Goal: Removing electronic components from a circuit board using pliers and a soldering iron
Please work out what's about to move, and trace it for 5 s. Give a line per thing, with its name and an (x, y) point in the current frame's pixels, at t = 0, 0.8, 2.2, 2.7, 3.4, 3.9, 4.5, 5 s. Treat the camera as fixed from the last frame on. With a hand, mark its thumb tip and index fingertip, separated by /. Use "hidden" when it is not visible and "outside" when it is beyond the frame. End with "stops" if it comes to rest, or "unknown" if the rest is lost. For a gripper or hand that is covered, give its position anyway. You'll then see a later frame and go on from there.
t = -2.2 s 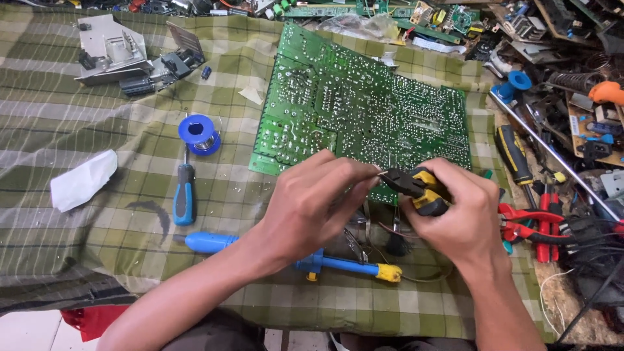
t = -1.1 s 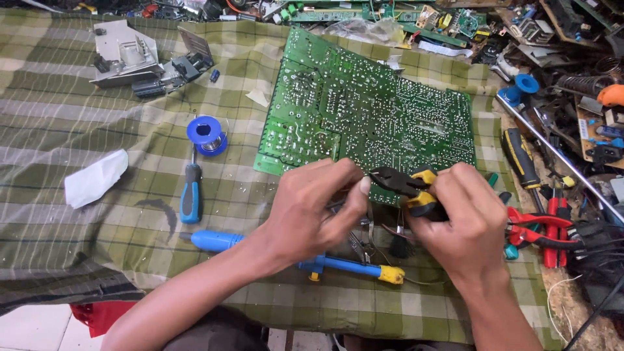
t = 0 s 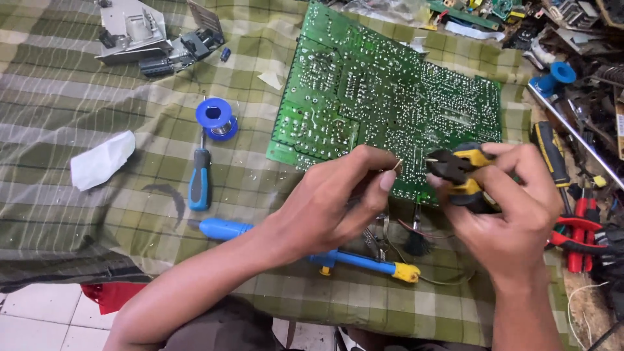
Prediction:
yellow and black cutting pliers: (469, 174) (465, 176) (449, 190) (448, 189) (459, 195) (453, 192) stops
thin white wire: (397, 165) hidden (403, 181) (404, 179) stops
left hand: (388, 183)/(394, 172) (382, 176)/(391, 147) (390, 187)/(394, 175) stops
right hand: (437, 172)/(465, 180) (436, 173)/(468, 181) (419, 187)/(447, 195) (419, 188)/(448, 192) (439, 180)/(465, 203) (429, 182)/(463, 201) (429, 182)/(457, 197) (427, 183)/(453, 194)

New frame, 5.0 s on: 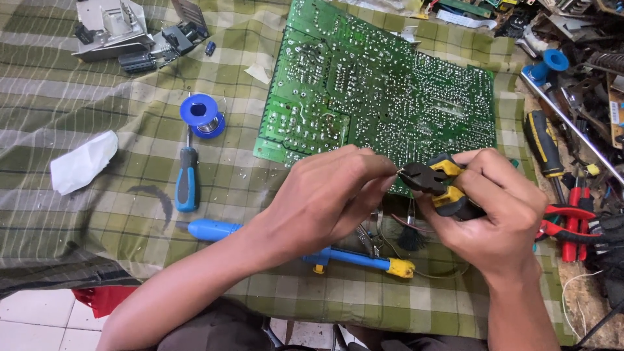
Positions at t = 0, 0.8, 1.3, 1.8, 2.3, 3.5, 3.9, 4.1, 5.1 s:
yellow and black cutting pliers: (445, 183) (448, 189) (450, 195) (452, 184) (447, 176) (435, 180) stops
thin white wire: (399, 173) (403, 179) (405, 184) (402, 169) (395, 161) stops
left hand: (386, 182)/(387, 172) (389, 186)/(390, 176) (392, 190)/(393, 180) (389, 178)/(391, 171) (391, 169)/(386, 161) (383, 165)/(379, 158) (385, 166)/(380, 160) (389, 170)/(384, 161) (386, 171)/(383, 160)
right hand: (421, 177)/(447, 187) (426, 186)/(487, 186) (428, 191)/(448, 175) (431, 178)/(475, 194) (422, 173)/(457, 184) (406, 182)/(441, 194) (409, 182)/(430, 184) (416, 180)/(451, 209) (417, 177)/(452, 205)

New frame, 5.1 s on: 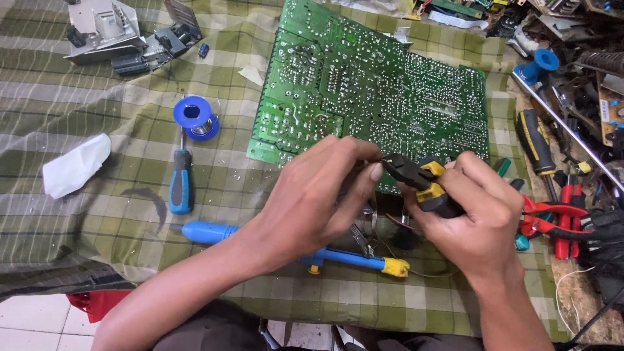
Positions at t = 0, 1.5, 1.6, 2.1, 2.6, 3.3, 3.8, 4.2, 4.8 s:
yellow and black cutting pliers: (427, 182) (450, 197) (450, 199) (417, 216) (431, 193) (427, 192) stops
thin white wire: (383, 161) (385, 183) (385, 186) (379, 196) (393, 170) (386, 173) stops
left hand: (376, 171)/(373, 160) (384, 195)/(356, 225) (384, 199)/(353, 228) (379, 203)/(339, 219) (387, 178)/(381, 174) (376, 186)/(374, 179) stops
right hand: (409, 176)/(443, 203) (434, 179)/(473, 217) (438, 180)/(475, 222) (381, 226)/(434, 242) (401, 200)/(440, 210) (404, 213)/(433, 207) stops

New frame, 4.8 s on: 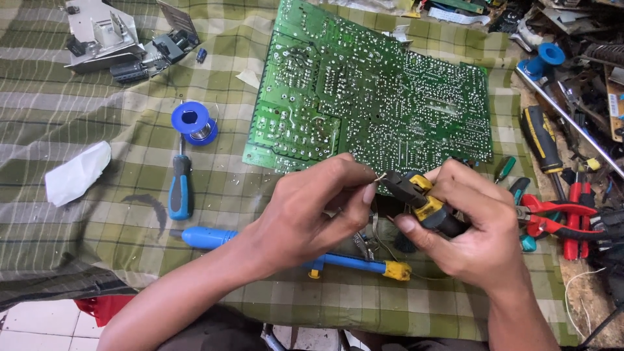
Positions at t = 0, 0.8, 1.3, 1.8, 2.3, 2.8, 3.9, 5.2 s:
yellow and black cutting pliers: (423, 198) (421, 199) (416, 199) (437, 203) (402, 211) (407, 204) (409, 215) (449, 211)
thin white wire: (379, 178) (377, 172) (375, 181) (372, 187) (365, 184) (366, 175) hidden hidden
left hand: (370, 193)/(369, 185) (369, 189)/(368, 182) (368, 192)/(362, 198) (365, 193)/(348, 219) (362, 191)/(345, 212) (360, 183)/(339, 205) (386, 204)/(332, 215) (356, 218)/(360, 218)
right hand: (396, 217)/(430, 214) (392, 211)/(438, 220) (392, 207)/(419, 200) (423, 200)/(461, 227) (389, 226)/(421, 244) (396, 219)/(426, 239) (390, 226)/(425, 242) (455, 235)/(419, 223)

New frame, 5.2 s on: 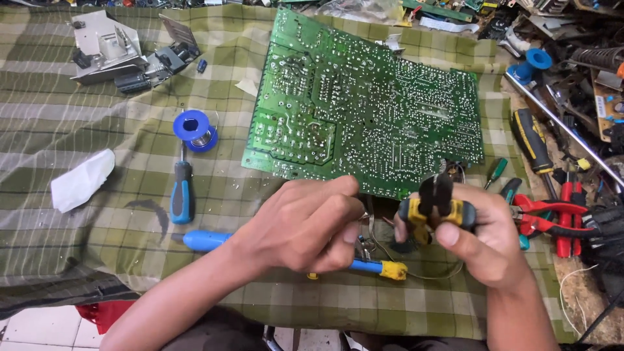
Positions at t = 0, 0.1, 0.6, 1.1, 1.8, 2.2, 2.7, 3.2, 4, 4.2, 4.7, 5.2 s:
yellow and black cutting pliers: (435, 208) (426, 213) (402, 224) (419, 209) (414, 199) stops
thin white wire: hidden hidden (355, 185) (356, 182) (357, 178) (364, 179) (366, 183) stops
left hand: (348, 216)/(351, 216) (347, 214)/(350, 213) (366, 215)/(375, 197) (345, 184)/(366, 181) (349, 190)/(348, 178) (353, 191)/(355, 179) (357, 194)/(356, 180) stops
right hand: (440, 230)/(409, 220) (433, 236)/(399, 230) (410, 246)/(384, 252) (402, 229)/(419, 226) (400, 223)/(419, 208) (401, 220)/(426, 209) (396, 215)/(422, 209) stops

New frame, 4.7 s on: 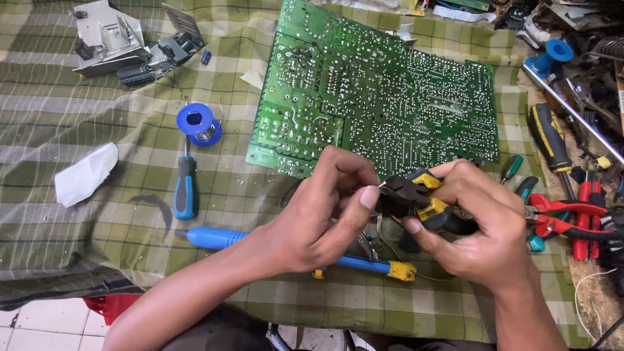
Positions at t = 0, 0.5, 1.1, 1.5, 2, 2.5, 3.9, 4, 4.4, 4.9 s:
yellow and black cutting pliers: (426, 198) (426, 198) (426, 198) (431, 203) (442, 203) (442, 212) (439, 200) (439, 200) (443, 208) (444, 210)
thin white wire: (381, 184) (382, 187) (383, 188) (387, 194) (392, 201) (397, 215) (392, 202) (392, 202) (395, 209) (398, 213)
left hand: (373, 196)/(369, 185) (372, 198)/(368, 186) (374, 200)/(369, 188) (376, 203)/(372, 191) (385, 214)/(380, 199) (388, 225)/(385, 206) (382, 212)/(378, 202) (381, 213)/(378, 202) (383, 219)/(378, 205) (386, 219)/(384, 207)
right hand: (408, 217)/(432, 213) (407, 220)/(432, 211) (408, 220)/(432, 211) (410, 214)/(440, 207) (412, 203)/(468, 194) (412, 204)/(436, 182) (411, 195)/(446, 215) (411, 195)/(445, 215) (410, 202)/(450, 217) (412, 204)/(438, 184)

